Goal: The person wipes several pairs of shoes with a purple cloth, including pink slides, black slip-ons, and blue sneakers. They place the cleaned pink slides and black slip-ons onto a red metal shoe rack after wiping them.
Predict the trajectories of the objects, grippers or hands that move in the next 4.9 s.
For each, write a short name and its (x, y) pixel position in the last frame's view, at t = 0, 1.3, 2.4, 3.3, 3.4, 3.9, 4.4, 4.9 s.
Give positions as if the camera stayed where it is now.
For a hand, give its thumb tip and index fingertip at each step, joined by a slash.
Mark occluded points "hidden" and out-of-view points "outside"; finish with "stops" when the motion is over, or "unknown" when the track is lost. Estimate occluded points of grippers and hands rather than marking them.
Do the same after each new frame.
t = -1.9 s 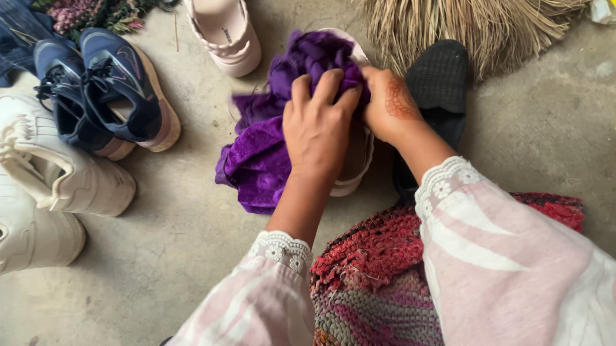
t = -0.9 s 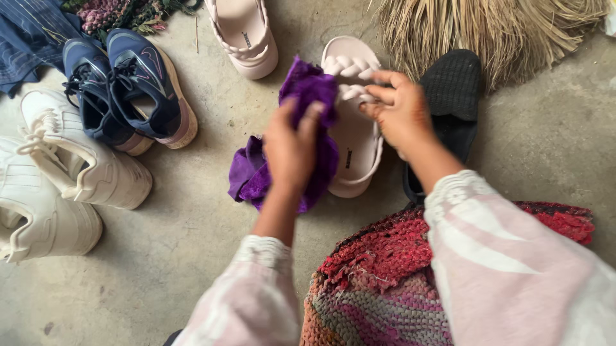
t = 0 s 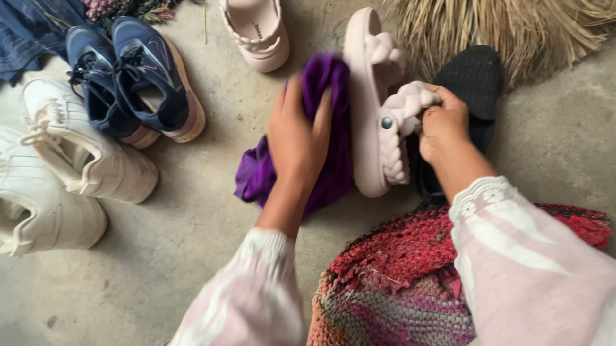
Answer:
purple velvet cloth: (303, 149) (314, 176) (308, 123) (284, 144) (283, 143) (283, 130) (277, 138) (280, 144)
pink braided slide sandal: (377, 106) (371, 94) (361, 117) (344, 117) (344, 115) (344, 114) (342, 114) (340, 122)
left hand: (331, 95)/(307, 75) (366, 154)/(354, 126) (348, 68)/(365, 52) (292, 69)/(300, 58) (279, 80)/(288, 71) (303, 57)/(318, 42) (283, 60)/(288, 63) (277, 71)/(278, 69)
right hand: (424, 110)/(415, 85) (403, 80)/(422, 86) (326, 161)/(345, 98) (328, 165)/(336, 108) (327, 165)/(337, 106) (321, 168)/(335, 105) (317, 161)/(336, 102) (323, 166)/(340, 110)

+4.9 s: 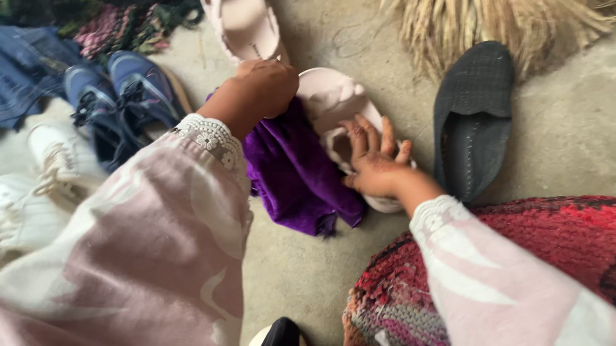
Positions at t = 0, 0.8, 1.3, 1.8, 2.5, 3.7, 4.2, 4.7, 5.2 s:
purple velvet cloth: (294, 168) (326, 155) (331, 156) (259, 139) (249, 112) (287, 101) (297, 115) (297, 107) (302, 103)
pink braided slide sandal: (348, 135) (329, 118) (321, 123) (340, 125) (394, 82) (392, 103) stops
pink braided slide sandal: (243, 26) (243, 26) (243, 26) (243, 26) (235, 12) (329, 78) (330, 80) (331, 82) (299, 73)
left hand: (276, 99)/(277, 96) (343, 108)/(334, 106) (333, 109)/(328, 109) (239, 64)/(238, 78) (270, 50)/(241, 11) (301, 1)/outside (314, 15)/(304, 8) (283, 53)/(293, 21) (322, 126)/(323, 79)
right hand: (341, 181)/(345, 122) (344, 176)/(389, 110) (351, 174)/(392, 109) (346, 164)/(397, 106) (381, 121)/(461, 63) (340, 126)/(349, 75) (360, 123)/(361, 69) (366, 128)/(357, 64) (343, 150)/(358, 104)

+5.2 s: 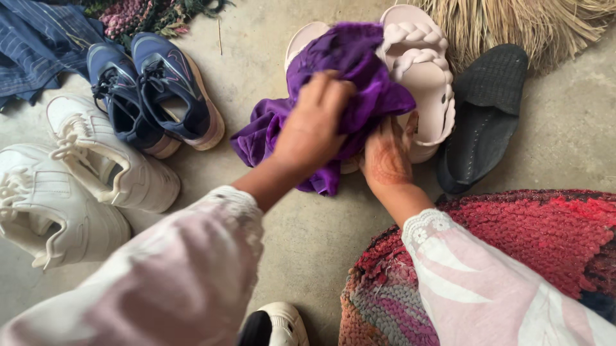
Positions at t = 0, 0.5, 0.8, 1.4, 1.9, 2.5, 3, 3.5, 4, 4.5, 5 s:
purple velvet cloth: (327, 101) (315, 100) (317, 102) (320, 123) (329, 148) (315, 112) (298, 128) (289, 114) (304, 114) (298, 116) (240, 111)
pink braided slide sandal: (322, 77) (320, 82) (318, 86) (320, 90) (319, 82) (326, 95) (323, 96) (348, 148) (345, 143) (342, 122) (326, 117)
left hand: (343, 124)/(349, 79) (357, 147)/(358, 128) (350, 124)/(348, 118) (346, 126)/(345, 117) (326, 102)/(328, 109) (324, 84)/(317, 57) (307, 78)/(303, 58) (282, 65)/(278, 52) (297, 72)/(288, 44) (281, 95)/(276, 58) (220, 44)/(230, 29)
right hand: (357, 153)/(373, 111) (351, 151)/(359, 112) (346, 162)/(366, 111) (376, 131)/(397, 82) (384, 119)/(399, 77) (338, 164)/(353, 95) (345, 153)/(356, 88) (350, 164)/(354, 90) (343, 167)/(357, 89) (344, 172)/(356, 82) (345, 173)/(354, 86)

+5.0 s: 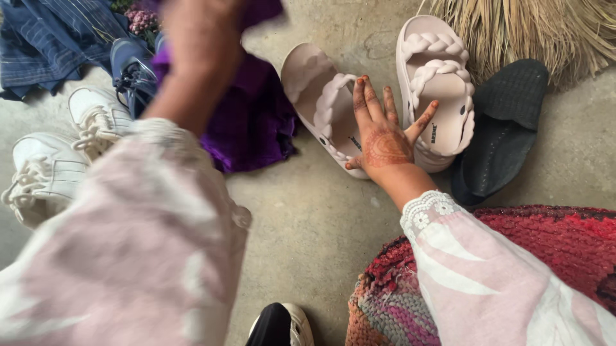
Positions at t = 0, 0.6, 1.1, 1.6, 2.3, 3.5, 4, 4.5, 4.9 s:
purple velvet cloth: (241, 101) (273, 123) (271, 128) (255, 134) (239, 123) stops
pink braided slide sandal: (436, 91) (436, 91) (436, 91) (436, 91) (433, 90) (445, 65) (419, 59) outside hidden
pink braided slide sandal: (332, 108) (336, 111) (337, 105) (330, 99) (354, 90) (321, 51) (317, 42) (291, 9) hidden
left hand: (223, 29)/(233, 14) (286, 84)/(299, 56) (288, 90)/(315, 59) (243, 68)/(237, 30) (341, 126)/(333, 109) (312, 105)/(290, 61) (321, 95)/(293, 68) (297, 56)/(289, 31) unknown
right hand: (347, 167)/(360, 77) (346, 165)/(356, 75) (346, 159)/(357, 73) (348, 159)/(361, 70) (438, 136)/(468, 103) (416, 113)/(473, 79) (408, 122)/(442, 91) (419, 66)/(428, 54) unknown

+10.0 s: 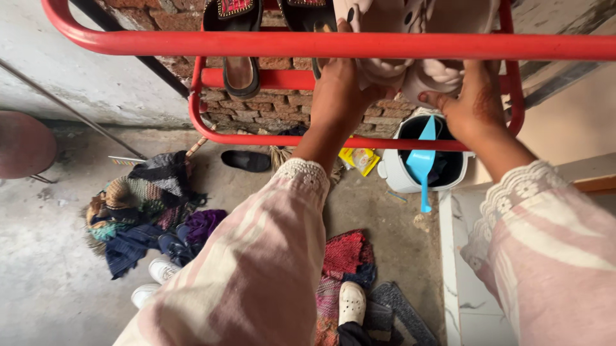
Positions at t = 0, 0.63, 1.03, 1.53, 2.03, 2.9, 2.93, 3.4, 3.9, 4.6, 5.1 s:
pink braided slide sandal: (377, 38) (379, 58) (391, 47) hidden hidden hidden hidden hidden hidden hidden hidden
black slip-on shoe: (246, 161) (246, 161) (246, 161) (246, 161) (246, 161) (246, 161) (246, 161) (246, 161) (246, 161) (270, 185) (271, 211)
left hand: (392, 93)/(339, 20) (378, 94)/(350, 32) (327, 78)/(312, 31) (234, 148)/(210, 109) (226, 169)/(206, 148) (249, 175)/(244, 159) (250, 176)/(244, 160) (253, 166)/(250, 160) unknown
right hand: (424, 99)/(458, 41) (387, 106)/(417, 28) (313, 102)/(341, 34) (243, 154)/(223, 105) (235, 174)/(213, 145) (270, 172)/(250, 164) (271, 173)/(250, 165) (285, 168)/(276, 152) (289, 171)/(281, 155) (291, 169)/(278, 159) (298, 184)/(289, 176)

